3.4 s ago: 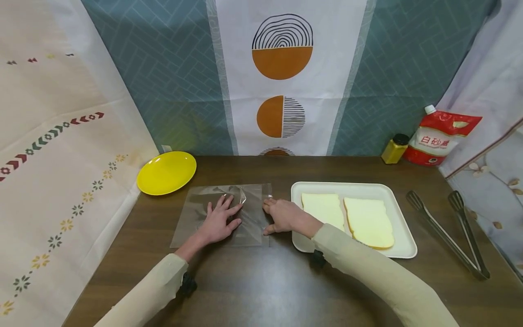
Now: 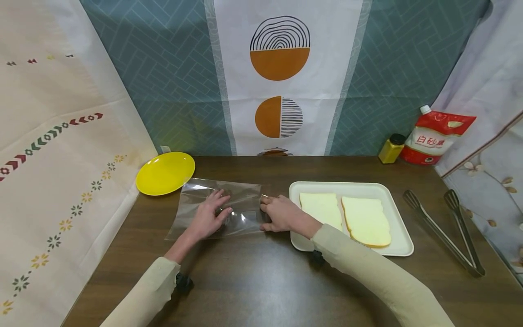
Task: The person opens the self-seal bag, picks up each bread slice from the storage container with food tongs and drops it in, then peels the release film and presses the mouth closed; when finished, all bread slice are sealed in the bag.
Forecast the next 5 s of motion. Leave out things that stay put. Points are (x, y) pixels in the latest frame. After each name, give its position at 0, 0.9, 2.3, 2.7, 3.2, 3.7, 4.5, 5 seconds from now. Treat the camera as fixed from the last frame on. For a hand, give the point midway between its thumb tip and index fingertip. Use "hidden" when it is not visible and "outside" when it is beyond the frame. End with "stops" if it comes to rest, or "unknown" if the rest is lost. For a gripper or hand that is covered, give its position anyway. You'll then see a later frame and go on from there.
metal food tongs: (449, 228) (449, 228) (449, 228) (449, 228) (449, 228) (446, 230) (415, 255) (399, 264)
right hand: (258, 219) (254, 217) (448, 221) (448, 225) (448, 223) (445, 225) (412, 246) (393, 255)

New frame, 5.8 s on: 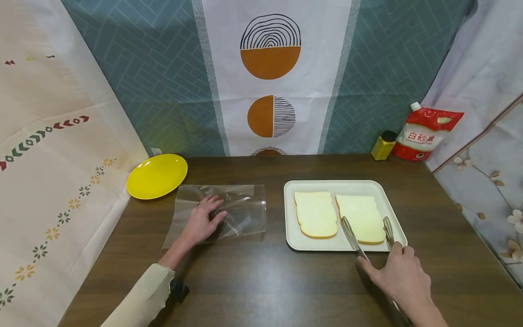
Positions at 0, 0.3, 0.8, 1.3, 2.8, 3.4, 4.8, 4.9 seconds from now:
metal food tongs: (381, 263) (381, 263) (381, 263) (384, 261) (349, 236) (329, 229) (294, 214) (292, 213)
white bread slice: (360, 219) (360, 219) (360, 219) (363, 213) (305, 207) (279, 212) (250, 213) (246, 213)
right hand: (375, 258) (375, 258) (377, 258) (380, 257) (340, 232) (317, 227) (284, 216) (281, 216)

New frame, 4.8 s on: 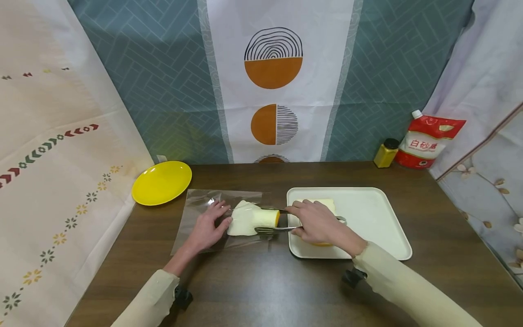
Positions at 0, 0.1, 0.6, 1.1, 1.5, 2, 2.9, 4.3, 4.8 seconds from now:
metal food tongs: (297, 220) (294, 219) (286, 218) (279, 218) (276, 218) (275, 218) (268, 217) (261, 214) (280, 210)
white bread slice: (253, 219) (249, 219) (242, 219) (236, 219) (234, 219) (233, 219) (229, 217) stops
right hand: (287, 222) (284, 222) (274, 221) (268, 219) (265, 219) (264, 218) (258, 217) (253, 214) (272, 213)

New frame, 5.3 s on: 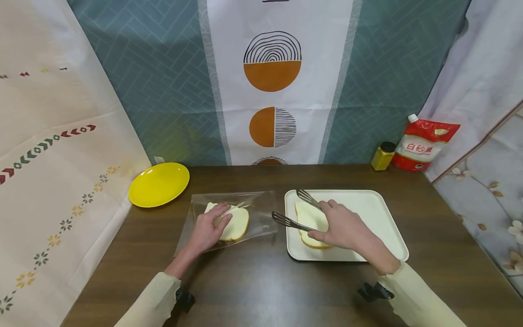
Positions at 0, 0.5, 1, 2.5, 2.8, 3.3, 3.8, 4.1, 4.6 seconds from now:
metal food tongs: (322, 221) (345, 244) (345, 258) (333, 263) (333, 262) (335, 260) (342, 256) (341, 253) (333, 246)
white bread slice: (315, 224) (315, 224) (315, 224) (315, 224) (316, 223) (315, 217) (311, 215) (301, 215) (284, 222)
right hand: (312, 221) (337, 241) (340, 258) (326, 260) (326, 261) (329, 257) (335, 249) (332, 247) (320, 243)

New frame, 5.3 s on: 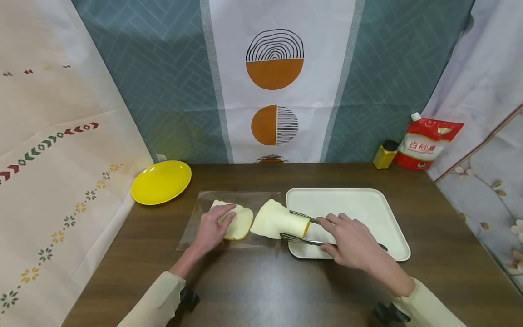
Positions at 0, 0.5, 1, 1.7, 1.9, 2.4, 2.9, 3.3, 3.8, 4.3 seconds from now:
metal food tongs: (328, 235) (319, 233) (317, 234) (315, 232) (310, 229) (311, 222) (294, 220) (283, 220) (275, 219) (271, 219)
white bread slice: (230, 221) (226, 221) (225, 221) (227, 222) (227, 223) (229, 225) (230, 229) (230, 231) stops
white bread slice: (279, 222) (272, 224) (270, 225) (268, 224) (263, 222) (265, 217) (252, 217) (243, 218) (238, 216) (236, 215)
right hand: (317, 235) (308, 234) (306, 235) (304, 233) (300, 230) (301, 223) (285, 222) (273, 222) (265, 221) (262, 220)

